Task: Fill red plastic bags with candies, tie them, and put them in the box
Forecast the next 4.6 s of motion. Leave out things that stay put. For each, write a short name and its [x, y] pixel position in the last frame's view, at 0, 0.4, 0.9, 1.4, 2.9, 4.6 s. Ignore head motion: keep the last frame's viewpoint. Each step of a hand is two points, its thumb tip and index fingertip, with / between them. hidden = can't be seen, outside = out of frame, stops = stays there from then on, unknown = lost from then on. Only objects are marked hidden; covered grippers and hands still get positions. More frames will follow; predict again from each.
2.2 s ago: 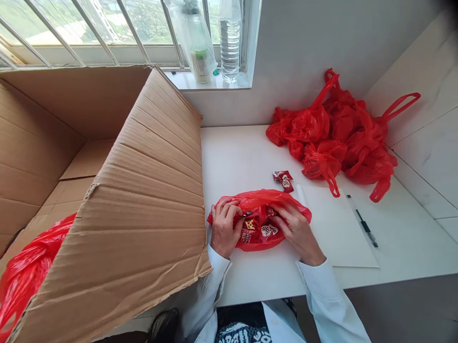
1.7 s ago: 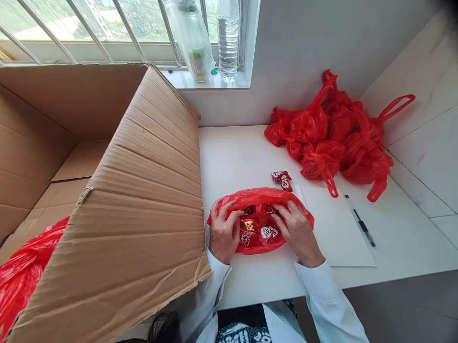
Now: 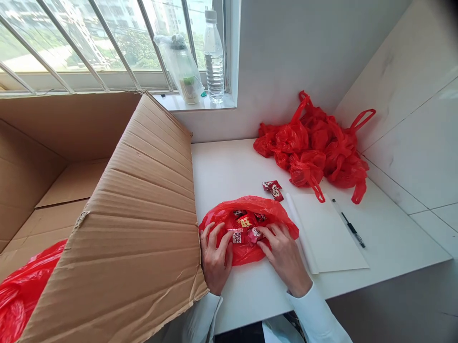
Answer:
red plastic bag of candies: [247, 227] [247, 227] [254, 231] [255, 234] [249, 243] [261, 299]
left hand: [229, 242]/[235, 232] [229, 244]/[229, 226] [242, 250]/[245, 233] [230, 239]/[214, 217] [237, 269]/[202, 243] [142, 282]/[118, 306]
right hand: [263, 239]/[256, 229] [283, 228]/[290, 206] [284, 221]/[283, 230] [298, 219]/[297, 211] [284, 232]/[284, 235] [390, 172]/[385, 173]

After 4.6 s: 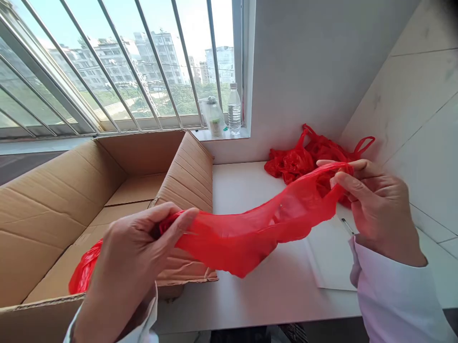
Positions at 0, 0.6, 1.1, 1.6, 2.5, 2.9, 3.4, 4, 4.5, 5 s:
red plastic bag of candies: [250, 236] [270, 247] [254, 268] [261, 265] [263, 281] [259, 271] [260, 256] [255, 267] [262, 255] [264, 256]
left hand: [200, 211]/[184, 230] [241, 293]/[227, 248] unknown
right hand: [334, 176]/[336, 178] [333, 233]/[333, 233] [249, 273]/[248, 274] [265, 224]/[265, 230] [256, 250]/[240, 237] [267, 232]/[257, 234] [287, 224]/[279, 224] [268, 252]/[242, 239] [272, 243]/[268, 248] [278, 250]/[267, 234]

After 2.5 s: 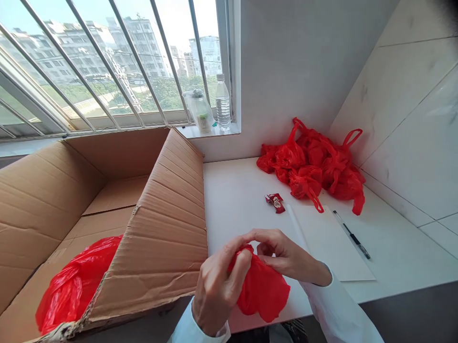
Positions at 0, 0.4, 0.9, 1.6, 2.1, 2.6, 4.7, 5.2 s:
red plastic bag of candies: [260, 286] [257, 275] [257, 257] [251, 269] [258, 255] [260, 256] [73, 255] [73, 255]
left hand: [242, 258]/[252, 268] [237, 257]/[238, 267] [223, 298]/[227, 306] [226, 303]/[232, 290] [244, 270]/[251, 258] [237, 256]/[246, 253] [254, 290]/[253, 300] unknown
right hand: [252, 256]/[235, 244] [264, 236]/[252, 239] [283, 223]/[274, 223] [265, 254]/[237, 244] [268, 245]/[264, 249] [275, 252]/[263, 236] outside [283, 179]/[282, 175]

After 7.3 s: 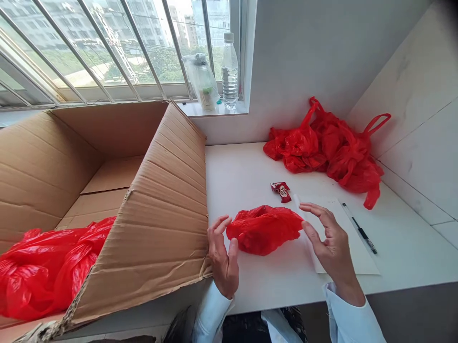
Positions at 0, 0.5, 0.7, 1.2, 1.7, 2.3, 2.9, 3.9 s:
red plastic bag of candies: [263, 230] [262, 228] [261, 232] [255, 230] [250, 232] [260, 240] [259, 232] [252, 232]
left hand: [234, 235]/[233, 220] [225, 227]/[234, 225] [211, 224]/[224, 219] [220, 231]/[220, 227] [235, 271]/[228, 285] [224, 262]/[245, 240] [248, 238]/[257, 226] unknown
right hand: [300, 222]/[297, 208] [292, 222]/[284, 216] [298, 235]/[288, 224] [258, 232]/[252, 237] [270, 242]/[265, 221] [299, 233]/[300, 233] [277, 230]/[268, 220] [257, 233]/[250, 226]

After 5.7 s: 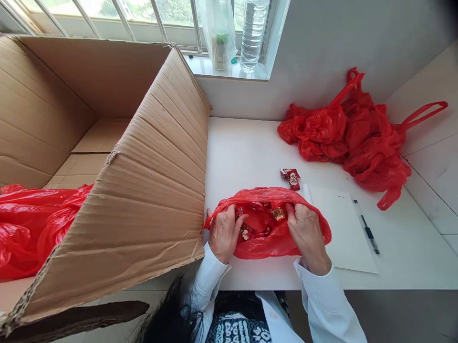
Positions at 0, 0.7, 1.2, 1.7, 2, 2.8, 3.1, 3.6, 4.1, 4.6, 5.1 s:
red plastic bag of candies: [266, 223] [266, 223] [261, 219] [263, 217] [264, 220] [256, 218] [259, 216] [256, 215] [255, 216] [255, 218] [258, 221]
small red wrapped candy: hidden [296, 194] [301, 179] stops
dark red wrapped candy: hidden hidden hidden hidden hidden hidden hidden hidden hidden [253, 226] [307, 186]
left hand: [243, 212]/[240, 215] [252, 220]/[257, 208] [242, 217]/[250, 209] [235, 220]/[247, 207] [244, 231]/[253, 217] [224, 211]/[237, 188] [239, 218]/[248, 206] [232, 240]/[239, 213] [233, 241]/[247, 228] [247, 231]/[250, 217] [245, 227]/[250, 212]
right hand: [290, 204]/[283, 217] [297, 197]/[302, 192] [304, 175]/[308, 166] [273, 229]/[280, 232] [282, 242]/[279, 231] [263, 218]/[256, 203] [273, 199]/[264, 202] [268, 213]/[256, 198] [269, 233]/[264, 240] [272, 227]/[261, 218] [308, 200]/[305, 193]

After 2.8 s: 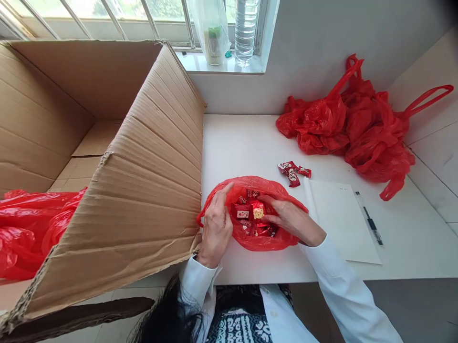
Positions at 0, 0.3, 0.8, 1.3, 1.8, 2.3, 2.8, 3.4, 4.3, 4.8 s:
dark red wrapped candy: hidden hidden hidden hidden [254, 221] [306, 178] [306, 168] [313, 165] stops
left hand: [223, 208]/[235, 184] [239, 214]/[248, 202] [233, 236]/[238, 209] [234, 237]/[248, 224] [247, 226]/[249, 213] [244, 222]/[249, 207] [253, 238]/[265, 221] [254, 228]/[258, 214] [233, 211]/[240, 192] [235, 212]/[241, 196]
right hand: [263, 213]/[256, 199] [272, 194]/[263, 197] [268, 208]/[255, 193] [270, 228]/[265, 234] [271, 221]/[261, 213] [306, 193]/[304, 187] [315, 177]/[311, 174] [281, 220]/[288, 224] [277, 212]/[271, 215] [271, 208]/[262, 210]

